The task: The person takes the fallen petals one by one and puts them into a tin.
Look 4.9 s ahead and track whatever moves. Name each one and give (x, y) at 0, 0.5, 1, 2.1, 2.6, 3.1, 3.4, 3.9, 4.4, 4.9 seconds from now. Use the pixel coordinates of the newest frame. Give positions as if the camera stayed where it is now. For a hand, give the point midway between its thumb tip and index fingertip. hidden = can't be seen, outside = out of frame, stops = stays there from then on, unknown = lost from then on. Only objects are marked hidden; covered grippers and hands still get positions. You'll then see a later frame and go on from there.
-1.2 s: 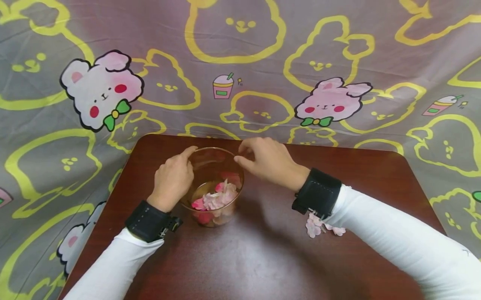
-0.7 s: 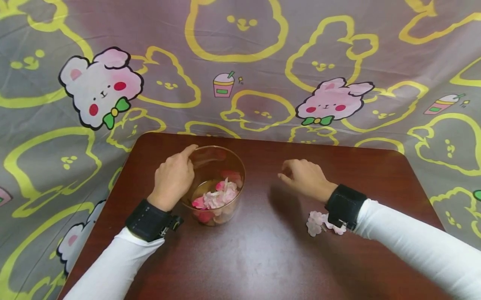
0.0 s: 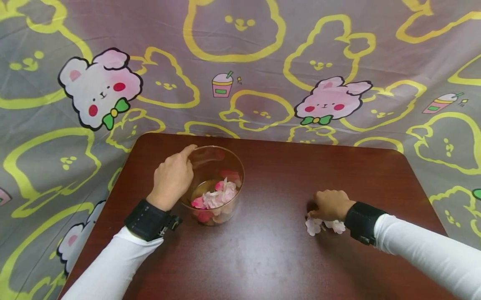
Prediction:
pale pink petal sprig: (313, 224) (316, 222) (309, 218) (279, 189) (256, 171) (232, 175) (225, 188) stops
pale pink petal sprig: (336, 226) (336, 226) (336, 226) (336, 226) (336, 226) (336, 226) (336, 226) (336, 226) (336, 226) (323, 213)
right hand: (300, 211) (304, 213) (300, 209) (271, 180) (251, 162) (229, 165) (226, 169) (271, 170) (301, 187) (305, 207)

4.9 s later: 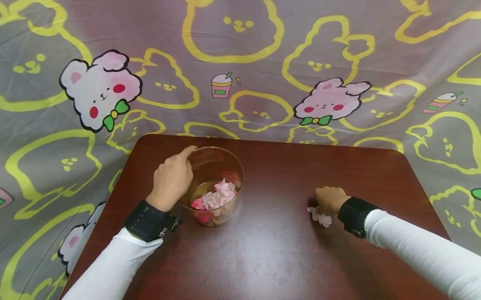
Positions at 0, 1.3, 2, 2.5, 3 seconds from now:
pale pink petal sprig: (320, 217) (299, 191) (259, 171) (231, 172) (203, 192)
right hand: (305, 208) (286, 175) (246, 155) (218, 158) (218, 165)

